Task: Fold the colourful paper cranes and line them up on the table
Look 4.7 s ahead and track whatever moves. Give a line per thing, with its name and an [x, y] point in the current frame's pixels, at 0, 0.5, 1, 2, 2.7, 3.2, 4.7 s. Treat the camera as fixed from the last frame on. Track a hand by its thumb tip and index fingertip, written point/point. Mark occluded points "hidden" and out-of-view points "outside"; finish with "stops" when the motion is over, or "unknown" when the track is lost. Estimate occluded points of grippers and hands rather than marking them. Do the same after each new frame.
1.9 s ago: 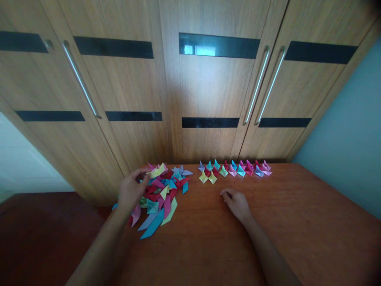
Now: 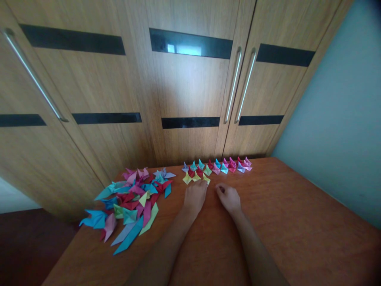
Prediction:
yellow paper crane: [143, 199] [143, 199] [143, 199] hidden [147, 202] [139, 198] [197, 203]
left hand: [205, 185]/[206, 187] [206, 182]/[206, 182] [203, 185]/[204, 186] [140, 207]/[151, 195] [141, 208]/[151, 200] [140, 204]/[147, 199] [190, 209]/[192, 207]
right hand: [218, 187]/[215, 188] [217, 188]/[215, 189] [217, 188]/[216, 190] [208, 195]/[206, 197] [209, 195]/[206, 197] [208, 195]/[206, 197] [202, 191]/[201, 198]

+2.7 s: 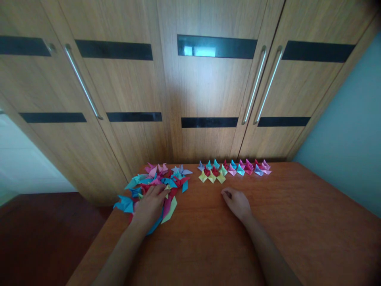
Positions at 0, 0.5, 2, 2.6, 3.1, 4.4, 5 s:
yellow paper crane: [167, 193] [161, 189] [215, 199] [234, 181] hidden [230, 176] [230, 176]
left hand: [163, 198]/[171, 192] [163, 194]/[168, 191] [209, 204]/[210, 202] [233, 185]/[234, 188] [231, 176]/[233, 175] [225, 190]/[225, 189] [221, 207]/[224, 203]
right hand: [225, 193]/[222, 195] [225, 193]/[222, 195] [221, 188]/[219, 195] [245, 184]/[240, 185] [242, 184]/[238, 186] [233, 188]/[231, 182] [232, 188]/[231, 182]

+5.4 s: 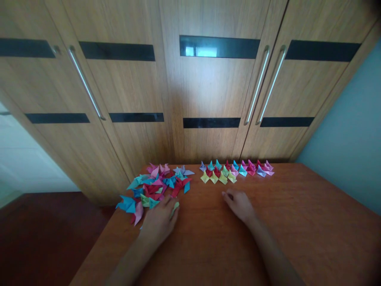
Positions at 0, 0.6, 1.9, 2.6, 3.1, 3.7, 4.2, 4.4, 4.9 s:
turquoise paper crane: [153, 203] [155, 201] [239, 184] [242, 176] stops
light green paper crane: [145, 201] [145, 201] [145, 201] [145, 201] [145, 201] [145, 201] [145, 201] [145, 201] [156, 204]
blue paper crane: [127, 205] [127, 205] [127, 205] [127, 205] [127, 205] [127, 205] [138, 206] stops
pink paper crane: [139, 211] [139, 211] [139, 211] [139, 211] [139, 211] [139, 211] [139, 211] [149, 218] [151, 219]
left hand: [175, 207]/[178, 201] [158, 208]/[158, 207] [220, 190]/[225, 187] [204, 208]/[212, 207] [204, 208]/[211, 208] [177, 188]/[182, 184] [142, 200]/[142, 192] [149, 203]/[149, 192] [150, 203]/[152, 200]
right hand: [224, 193]/[228, 202] [220, 197]/[225, 206] [246, 183]/[245, 184] [244, 181]/[247, 182] [243, 181]/[247, 182] [240, 191]/[241, 193] stops

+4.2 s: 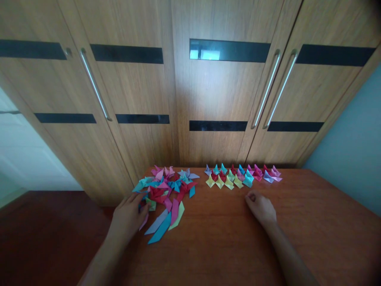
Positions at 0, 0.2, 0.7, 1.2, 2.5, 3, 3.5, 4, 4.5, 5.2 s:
light green paper crane: [151, 204] [151, 204] [163, 208] [183, 196] [262, 183] [258, 184] stops
pink paper crane: [144, 221] [154, 222] stops
left hand: [148, 204]/[147, 195] [155, 206]/[154, 195] [156, 207]/[158, 204] [173, 197]/[175, 194] [216, 212]/[219, 213] [213, 217]/[219, 212] [212, 215]/[219, 211] [214, 217]/[219, 212] [172, 182]/[175, 180] [161, 190]/[159, 193]
right hand: [248, 197]/[248, 200] [248, 198]/[248, 200] [248, 198]/[247, 199] [242, 193]/[242, 196] [269, 185]/[266, 188] [262, 188]/[265, 190] [260, 186]/[263, 185] [259, 189]/[260, 192] [246, 196]/[246, 201] [246, 196]/[247, 202]

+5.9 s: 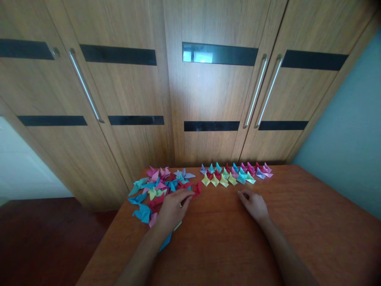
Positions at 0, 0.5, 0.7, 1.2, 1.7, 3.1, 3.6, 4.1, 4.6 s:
red paper crane: [196, 190] [211, 214] [210, 215] [212, 216] [241, 185] [259, 179] stops
red paper crane: [157, 202] [157, 202] [157, 202] [157, 202] [157, 202] [157, 202] [160, 199] [163, 196] [168, 187]
left hand: [191, 197]/[196, 196] [203, 214]/[210, 212] [203, 214]/[209, 213] [205, 217]/[211, 216] [205, 214]/[210, 210] [204, 218]/[212, 210] [177, 192]/[180, 191] [166, 195]/[163, 196] [165, 187]/[166, 187]
right hand: [239, 192]/[239, 198] [220, 213]/[218, 208] [219, 214]/[217, 211] [217, 217]/[216, 218] [248, 190]/[246, 189] [264, 184]/[265, 185] [249, 186]/[248, 188] [241, 190]/[240, 192] [238, 191]/[238, 193]

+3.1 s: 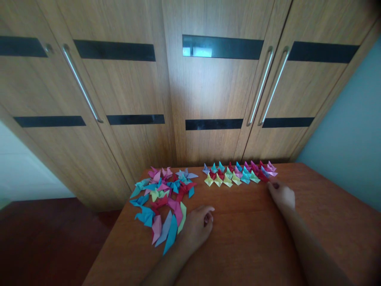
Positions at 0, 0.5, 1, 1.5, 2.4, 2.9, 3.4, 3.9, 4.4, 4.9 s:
red paper crane: [159, 204] [163, 201] [166, 198] [170, 189] [214, 211] [216, 209] [274, 172] [275, 179] [273, 177] [273, 177]
left hand: [209, 220]/[216, 211] [180, 194]/[183, 193] [168, 197]/[166, 198] [168, 190]/[168, 189] [205, 211]/[209, 203] [207, 212]/[210, 212] [212, 217]/[216, 221] stops
right hand: [269, 183]/[270, 184] [254, 186]/[253, 188] [246, 190]/[245, 192] [243, 192]/[242, 194] [221, 208]/[220, 211] [223, 207]/[219, 210] [281, 178]/[282, 178] [279, 183]/[282, 184] [275, 181]/[278, 180] [276, 182]/[278, 181]

